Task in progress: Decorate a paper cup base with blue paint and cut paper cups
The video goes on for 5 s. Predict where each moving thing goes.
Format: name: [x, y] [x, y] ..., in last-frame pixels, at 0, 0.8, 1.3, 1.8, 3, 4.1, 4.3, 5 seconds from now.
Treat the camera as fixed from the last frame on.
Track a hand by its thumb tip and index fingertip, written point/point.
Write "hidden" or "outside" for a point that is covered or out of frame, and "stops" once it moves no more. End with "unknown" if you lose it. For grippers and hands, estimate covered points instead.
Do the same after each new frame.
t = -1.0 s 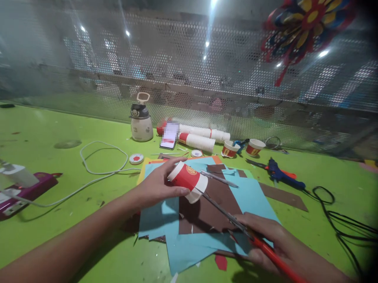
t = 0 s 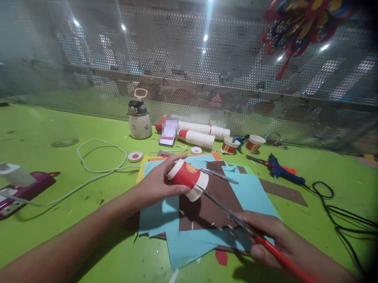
red and white paper cup with gold emblem: [190, 178] [190, 179] [193, 183] [195, 185] [197, 189] [180, 164] [182, 165] [193, 171]
large red-handled scissors: [248, 229] [246, 230] [248, 234] [246, 234] [245, 236] [262, 222] [249, 225] [237, 219]
left hand: [192, 189]/[188, 158] [192, 190]/[189, 158] [194, 195]/[191, 158] [194, 199]/[191, 160] [199, 202]/[193, 165] [180, 170]/[173, 155] [182, 171]/[173, 159] [183, 173]/[186, 158]
right hand: [246, 250]/[231, 237] [242, 252]/[233, 243] [243, 256]/[224, 234] [240, 253]/[232, 253] [241, 253]/[228, 251] [262, 242]/[245, 218] [249, 245]/[233, 220] [230, 230]/[225, 208]

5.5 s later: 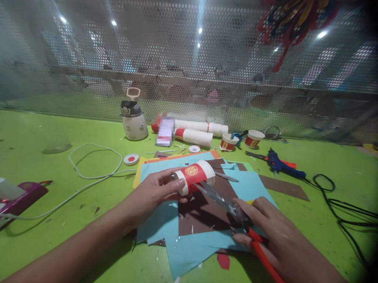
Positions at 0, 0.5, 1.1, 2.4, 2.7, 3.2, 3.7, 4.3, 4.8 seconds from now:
large red-handled scissors: [243, 220] [239, 222] [239, 225] [241, 227] [241, 228] [240, 228] [240, 230] [243, 232] [241, 234]
left hand: [188, 180]/[192, 170] [187, 182]/[194, 170] [193, 186]/[200, 173] [190, 185]/[187, 165] [191, 186]/[186, 165] [190, 186]/[183, 165] [193, 187]/[184, 164] [189, 179]/[192, 168] [190, 181]/[188, 168]
right hand: [237, 231]/[231, 205] [236, 231]/[232, 202] [240, 230]/[228, 203] [244, 237]/[227, 207] [243, 241]/[227, 210] [240, 245]/[224, 215] [234, 245]/[218, 219] [231, 242]/[216, 221] [228, 246]/[213, 223]

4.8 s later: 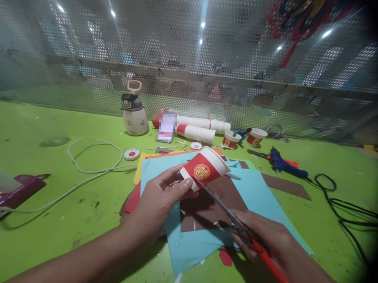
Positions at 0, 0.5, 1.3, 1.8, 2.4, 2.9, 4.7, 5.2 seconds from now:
left hand: [195, 177]/[191, 164] [194, 177]/[189, 164] [191, 176]/[189, 173] [192, 176]/[190, 173] [192, 176]/[188, 172] [195, 179]/[189, 176] [194, 180]/[187, 168] [197, 183]/[192, 172]
right hand: [232, 243]/[216, 220] [233, 241]/[218, 217] [233, 241]/[218, 216] [236, 238]/[221, 217] [233, 237]/[218, 214] [233, 239]/[218, 215] [237, 249]/[220, 218] [235, 249]/[221, 214]

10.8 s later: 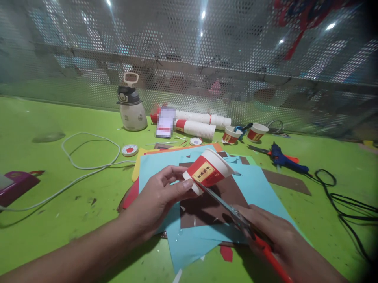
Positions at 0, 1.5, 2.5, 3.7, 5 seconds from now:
right hand: [242, 233]/[223, 209] [234, 240]/[218, 210] stops

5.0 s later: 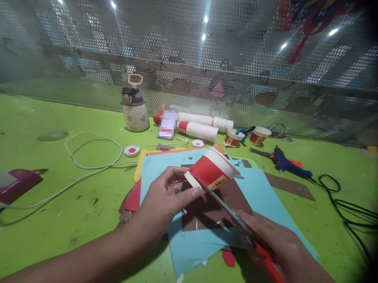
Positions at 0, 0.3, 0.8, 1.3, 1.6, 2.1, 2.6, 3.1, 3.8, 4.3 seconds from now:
left hand: [204, 186]/[193, 174] [198, 178]/[193, 174] [202, 185]/[191, 172] [200, 184]/[187, 171] [200, 182]/[187, 170] [201, 181]/[191, 173] [203, 186]/[190, 176] [200, 178]/[189, 174] [201, 183]/[190, 177] [199, 179]/[189, 172]
right hand: [239, 243]/[222, 214] [235, 248]/[221, 217] [240, 250]/[221, 213] [238, 246]/[220, 217] [234, 246]/[221, 224] unknown

